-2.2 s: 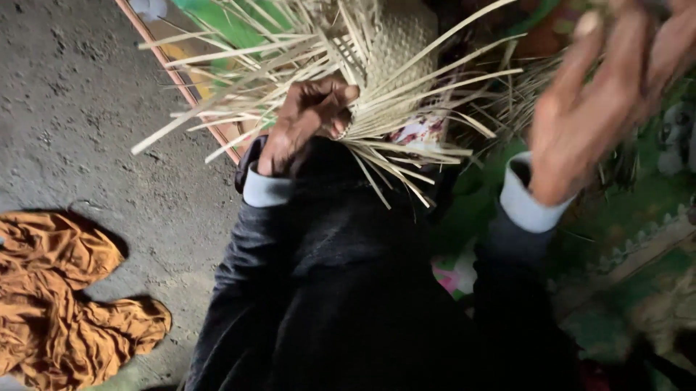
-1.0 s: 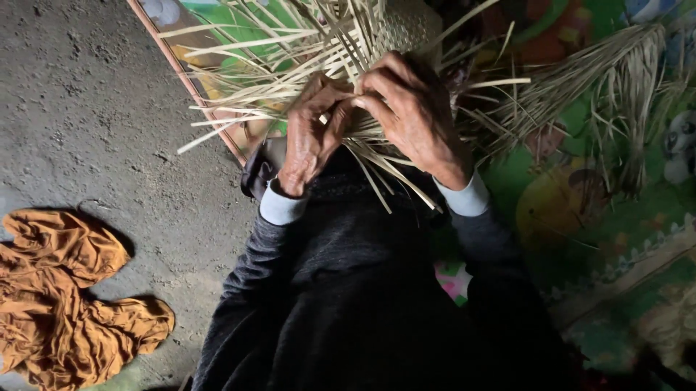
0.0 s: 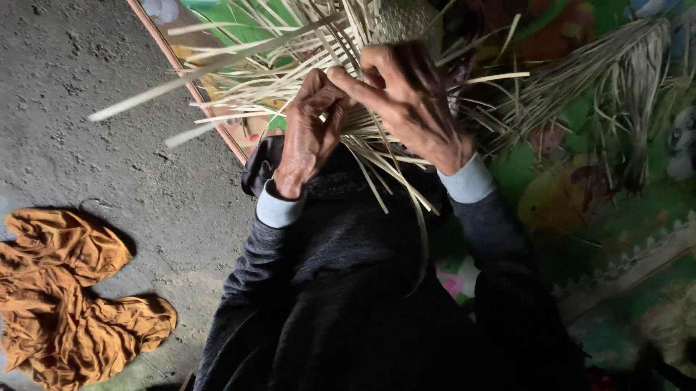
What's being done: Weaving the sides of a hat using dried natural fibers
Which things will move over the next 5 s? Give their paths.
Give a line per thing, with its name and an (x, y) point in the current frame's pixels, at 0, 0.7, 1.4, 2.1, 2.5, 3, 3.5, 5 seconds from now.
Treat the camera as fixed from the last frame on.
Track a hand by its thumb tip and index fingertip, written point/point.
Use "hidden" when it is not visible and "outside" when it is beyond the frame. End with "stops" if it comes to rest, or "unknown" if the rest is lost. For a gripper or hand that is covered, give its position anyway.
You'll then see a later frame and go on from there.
left hand: (350, 103)/(352, 99) (359, 107)/(355, 97) (359, 105)/(361, 98) (368, 107)/(365, 96) (367, 107)/(362, 99) (360, 98)/(355, 108) (357, 94)/(350, 103) (358, 100)/(353, 103)
right hand: (365, 71)/(327, 68) (415, 41)/(362, 25) (362, 89)/(379, 85) (373, 81)/(383, 83) (376, 87)/(378, 87) (377, 88)/(379, 74) (521, 15)/outside (349, 84)/(348, 82)

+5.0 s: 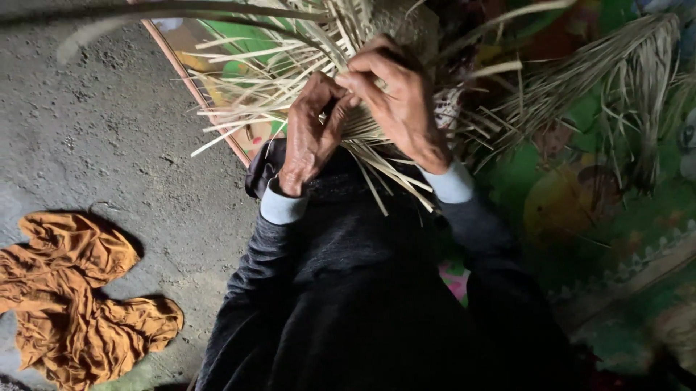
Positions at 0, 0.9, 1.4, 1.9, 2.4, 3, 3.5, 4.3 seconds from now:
right hand: (345, 84)/(344, 82) (365, 73)/(358, 68) (376, 74)/(374, 77) (371, 85)/(373, 86) (400, 66)/(395, 66) (372, 66)/(375, 54) (353, 90)/(356, 78) (337, 75)/(343, 74)

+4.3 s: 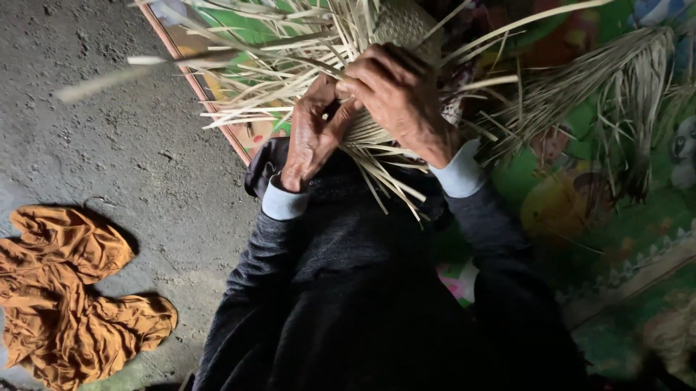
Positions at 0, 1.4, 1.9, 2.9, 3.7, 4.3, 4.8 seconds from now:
partly woven straw hat: (383, 52) (385, 51) (384, 65) (384, 67) (383, 63) (378, 68) (350, 58)
left hand: (363, 103)/(353, 104) (364, 106)/(355, 93) (363, 114)/(361, 94) (368, 111)/(363, 100) (363, 98)/(355, 116) (353, 96)/(353, 107) (348, 64)/(352, 64)
right hand: (344, 76)/(350, 75) (348, 63)/(355, 43) (378, 58)/(376, 60) (391, 83)/(400, 85) (389, 82)/(389, 81) (432, 55)/(442, 26) (363, 71)/(363, 57)

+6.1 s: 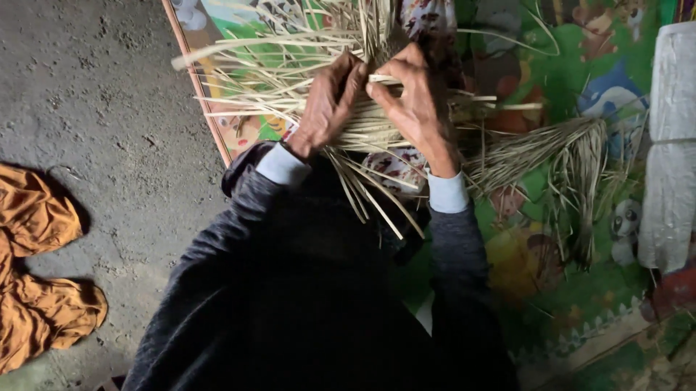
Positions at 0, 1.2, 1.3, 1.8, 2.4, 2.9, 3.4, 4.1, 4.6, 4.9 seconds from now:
partly woven straw hat: (375, 80) (370, 79) (370, 81) (370, 81) (394, 33) (360, 71) (356, 68) (356, 72) (370, 73) (359, 69)
left hand: (365, 71)/(363, 85) (232, 114)/(220, 75) (279, 99)/(277, 82) (361, 112)/(359, 106) (408, 52)/(404, 48) (311, 104)/(328, 101) (237, 53)/(242, 42) (327, 124)/(323, 95) (336, 110)/(340, 102) (337, 112)/(343, 103)
right hand: (366, 90)/(380, 85) (375, 86)/(382, 87) (374, 89)/(380, 92) (385, 92)/(392, 96) (444, 74)/(443, 71) (351, 105)/(360, 106) (352, 101)/(358, 106) (362, 99)/(367, 109) (394, 104)/(394, 106) (359, 98)/(362, 86)

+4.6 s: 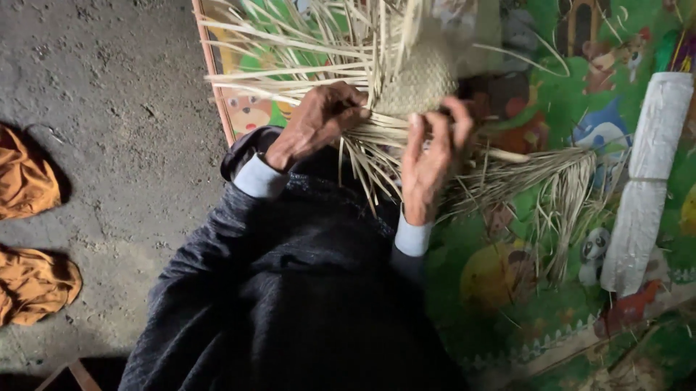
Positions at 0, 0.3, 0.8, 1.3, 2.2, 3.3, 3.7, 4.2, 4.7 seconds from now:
left hand: (360, 116)/(364, 106) (359, 116)/(367, 107) (362, 125)/(361, 107) (356, 118)/(363, 110) (363, 120)/(364, 115) (367, 128)/(368, 112) (373, 125)/(365, 123) (371, 124)/(367, 125) (368, 119)/(363, 122)
right hand: (421, 119)/(420, 120) (393, 111)/(399, 100) (369, 109)/(372, 102) (358, 116)/(367, 104) (395, 124)/(392, 131) (384, 109)/(387, 107) (389, 122)/(389, 118) (394, 121)/(395, 118) (498, 99)/(497, 93)

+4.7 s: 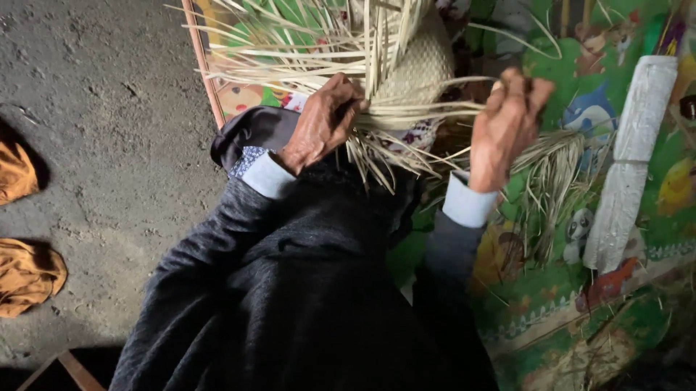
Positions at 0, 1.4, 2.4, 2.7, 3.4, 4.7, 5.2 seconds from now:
partly woven straw hat: (402, 72) (404, 71) (408, 71) (409, 68) (400, 67) (418, 70) (413, 74)
left hand: (364, 105)/(359, 108) (369, 129)/(362, 106) (374, 123)/(370, 105) (372, 115)/(369, 109) (372, 105)/(360, 118) (374, 110)/(370, 110) (374, 103)/(368, 111)
right hand: (495, 86)/(495, 80) (370, 116)/(348, 119) (386, 101)/(386, 96) (388, 107)/(392, 106) (400, 103)/(402, 106) (377, 102)/(384, 98) (383, 110)/(379, 112)

